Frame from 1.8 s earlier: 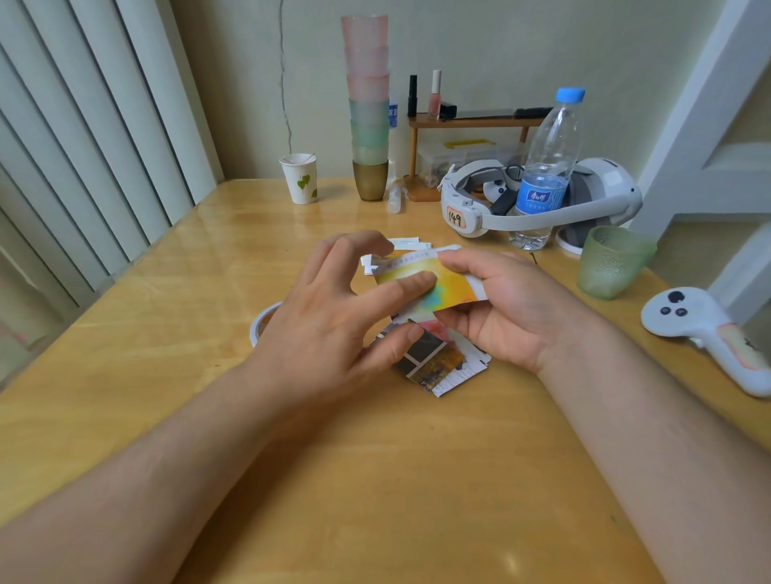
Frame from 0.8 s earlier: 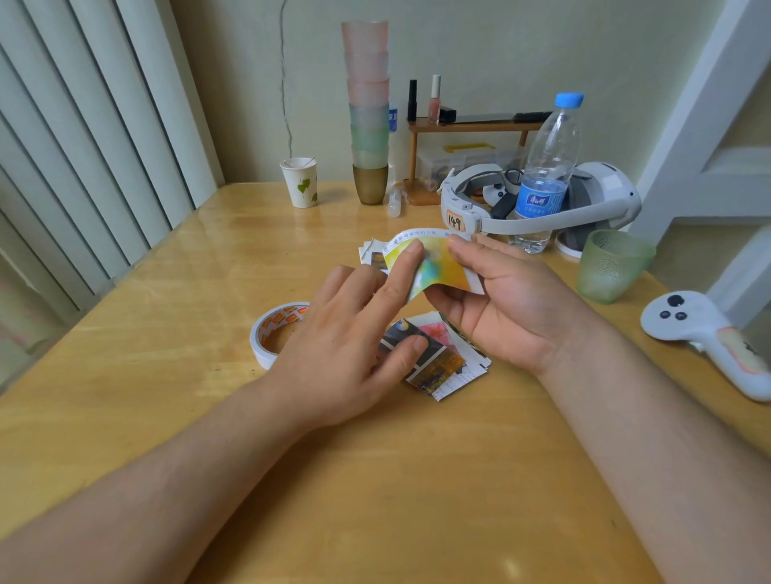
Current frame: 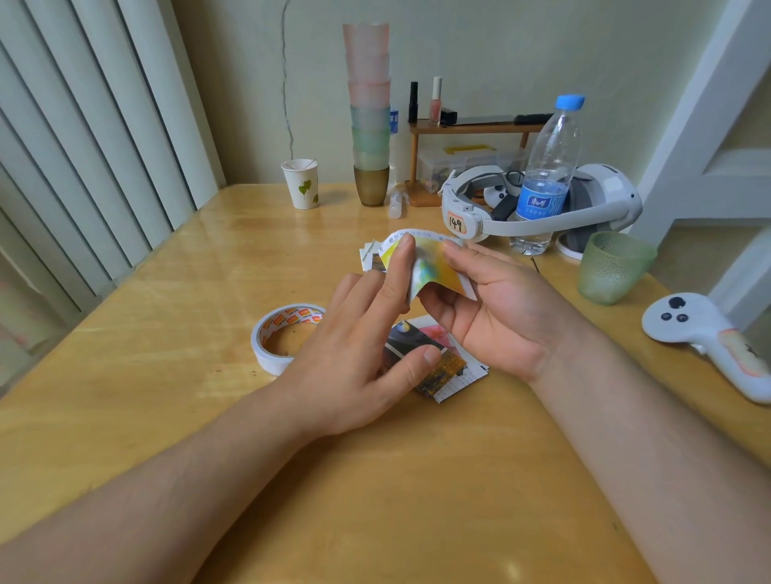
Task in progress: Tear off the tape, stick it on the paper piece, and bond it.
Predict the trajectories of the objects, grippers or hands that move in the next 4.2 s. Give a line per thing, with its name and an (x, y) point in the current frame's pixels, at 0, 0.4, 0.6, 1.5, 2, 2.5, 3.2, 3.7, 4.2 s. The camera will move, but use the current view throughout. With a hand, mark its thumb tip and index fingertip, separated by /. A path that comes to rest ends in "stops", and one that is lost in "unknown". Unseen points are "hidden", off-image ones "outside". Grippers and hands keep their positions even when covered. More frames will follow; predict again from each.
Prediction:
yellow watercolor paper piece: (425, 263) (420, 263) (424, 260) (417, 277) (409, 289) (385, 274) (370, 258) (367, 255) (388, 269)
pink blossom paper piece with dark back: (422, 347) (422, 347) (422, 347) (422, 347) (422, 347) (422, 347) (411, 357) (426, 337) (448, 282)
left hand: (430, 343)/(396, 236) (430, 336)/(392, 231) (402, 307)/(349, 202) (357, 265)/(397, 280) (374, 278)/(406, 292) (349, 270)/(377, 283) (334, 259)/(361, 267) (330, 256)/(357, 263) (351, 264)/(376, 268)
right hand: (440, 245)/(412, 239) (430, 250)/(399, 248) (436, 250)/(406, 245) (434, 255)/(439, 255) (425, 266)/(422, 272) (456, 239)/(438, 288) (404, 370)/(434, 338) (437, 328)/(442, 315) (457, 273)/(456, 262)

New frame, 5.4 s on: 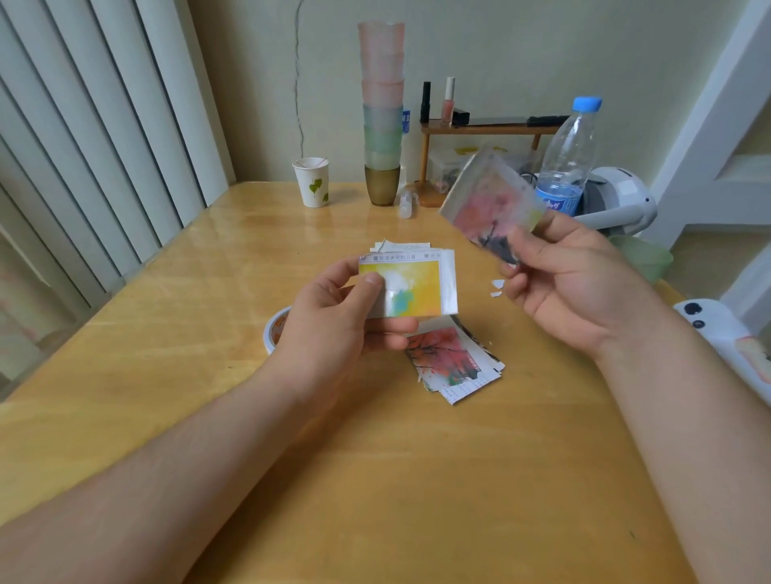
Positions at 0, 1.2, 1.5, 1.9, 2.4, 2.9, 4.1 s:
pink blossom paper piece with dark back: (493, 207) (423, 287) (428, 285) (424, 287) (423, 287) (423, 288) (431, 294)
left hand: (375, 276)/(390, 266) (382, 328)/(428, 275) (381, 329)/(423, 271) (399, 309)/(428, 272) (399, 292)/(422, 269) (399, 294)/(424, 270) (406, 302)/(428, 278)
right hand: (507, 235)/(507, 220) (449, 276)/(457, 273) (452, 277)/(464, 278) (449, 281)/(458, 281) (448, 277)/(456, 277) (448, 278)/(459, 272) (430, 297)/(424, 284)

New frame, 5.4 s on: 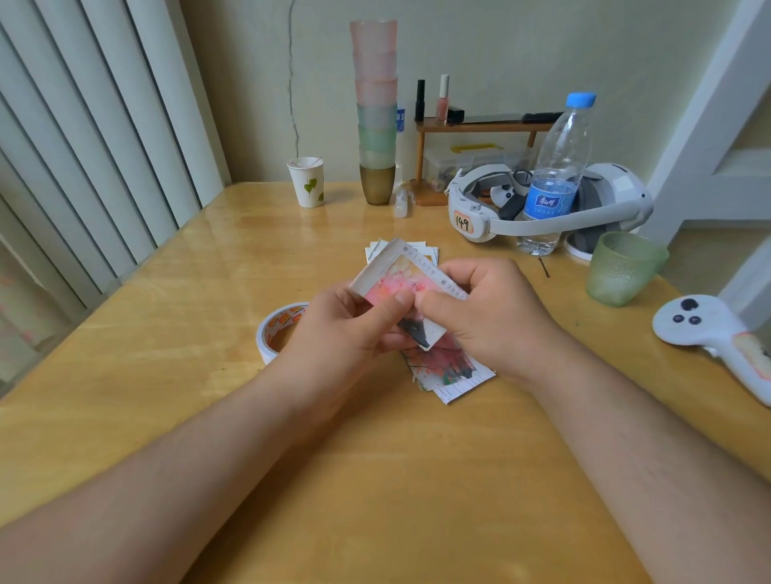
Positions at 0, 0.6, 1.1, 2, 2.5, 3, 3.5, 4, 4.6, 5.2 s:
pink blossom paper piece with dark back: (410, 293) (417, 311) (420, 316) (415, 314) (416, 301) (411, 295) (413, 293) (413, 282) (417, 258) (400, 246)
left hand: (408, 299)/(420, 296) (414, 304)/(415, 299) (407, 317)/(404, 322) (407, 303)/(422, 298) (406, 295)/(423, 293) (398, 287)/(393, 312) (400, 292)/(409, 283) (371, 272)/(385, 277) (385, 281)/(378, 230) (380, 254)/(371, 251)
right hand: (412, 295)/(412, 301) (412, 302)/(408, 292) (412, 309)/(413, 303) (416, 306)/(411, 305) (417, 297)/(405, 287) (416, 285)/(408, 287) (417, 286)/(408, 278) (444, 259)/(436, 276) (457, 261)/(451, 266) (426, 242)/(430, 241)

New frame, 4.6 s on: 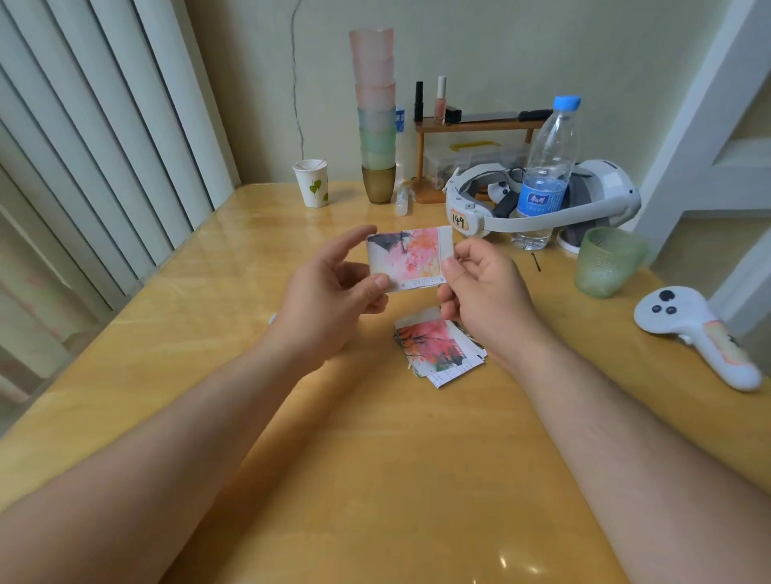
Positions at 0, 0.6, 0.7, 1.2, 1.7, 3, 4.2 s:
pink blossom paper piece with dark back: (411, 258) (398, 234) (396, 239) (392, 244) (394, 244) (373, 258) (373, 258)
white tape roll: (293, 320) (293, 320) (293, 320) (293, 320) (293, 320) (332, 299) (341, 275)
left hand: (382, 278)/(374, 233) (380, 253)/(371, 250) (380, 257)/(369, 252) (378, 262)/(374, 267) (381, 263)/(371, 272) (343, 318)/(334, 319) (375, 303)/(352, 304)
right hand: (447, 259)/(442, 264) (423, 241)/(427, 240) (422, 246)/(425, 243) (425, 254)/(426, 252) (428, 262)/(426, 261) (405, 291)/(394, 287) (386, 294)/(384, 293)

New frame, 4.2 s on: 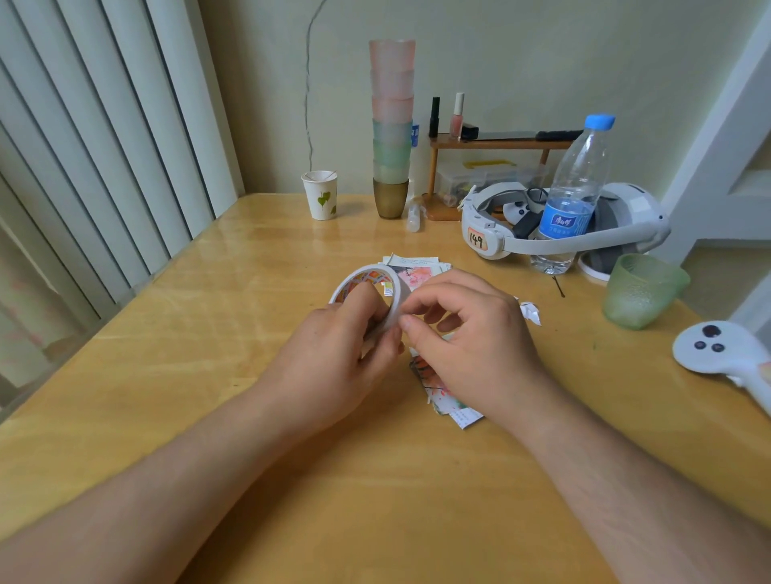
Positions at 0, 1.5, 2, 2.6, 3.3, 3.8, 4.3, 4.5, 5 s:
white tape roll: (366, 299) (381, 321) (397, 331) (401, 329) (347, 303) (328, 331) (285, 344) stops
left hand: (395, 329)/(369, 330) (381, 315)/(387, 316) (396, 310)/(394, 316) (396, 299)/(393, 314) (349, 295)/(353, 290) (364, 325)/(366, 315) (411, 305)/(422, 288) (403, 296)/(415, 285) (387, 285)/(398, 287)
right hand: (408, 319)/(406, 318) (408, 308)/(406, 313) (412, 299)/(409, 311) (422, 300)/(414, 312) (415, 302)/(415, 303) (424, 294)/(427, 286) (405, 289)/(402, 280) (405, 286)/(408, 277) (399, 293)/(393, 281)

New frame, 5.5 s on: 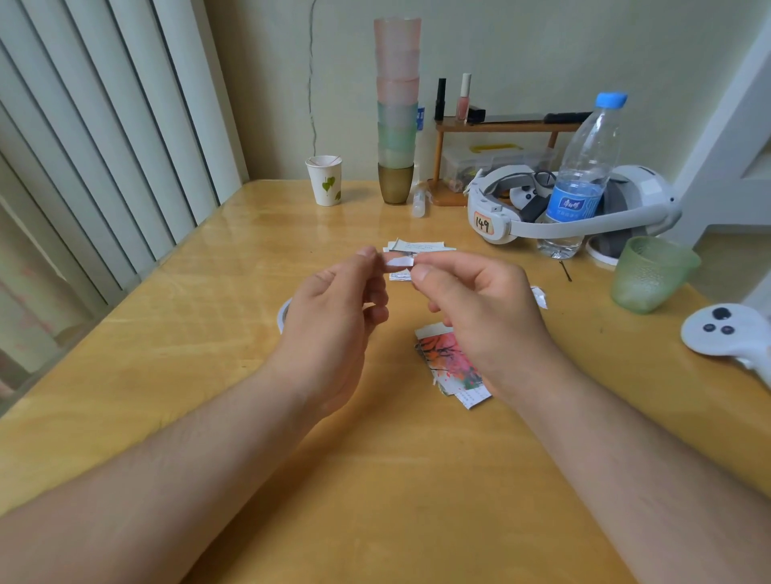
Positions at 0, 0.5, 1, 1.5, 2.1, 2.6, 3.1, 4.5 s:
small white piece of tape: (401, 261) (407, 275) (408, 276) (410, 278) (421, 274) (431, 271) (428, 276) hidden
left hand: (368, 253)/(405, 268) (365, 250)/(420, 277) (381, 253)/(434, 280) (361, 250)/(416, 280) (369, 248)/(430, 276) (373, 250)/(436, 269) (383, 258)/(439, 265) (373, 251)/(433, 269)
right hand: (414, 265)/(410, 264) (411, 272)/(409, 270) (418, 282)/(422, 280) (418, 283)/(412, 274) (422, 280)/(418, 273) (422, 281)/(433, 255) (432, 282)/(435, 278) (447, 271)/(447, 278)

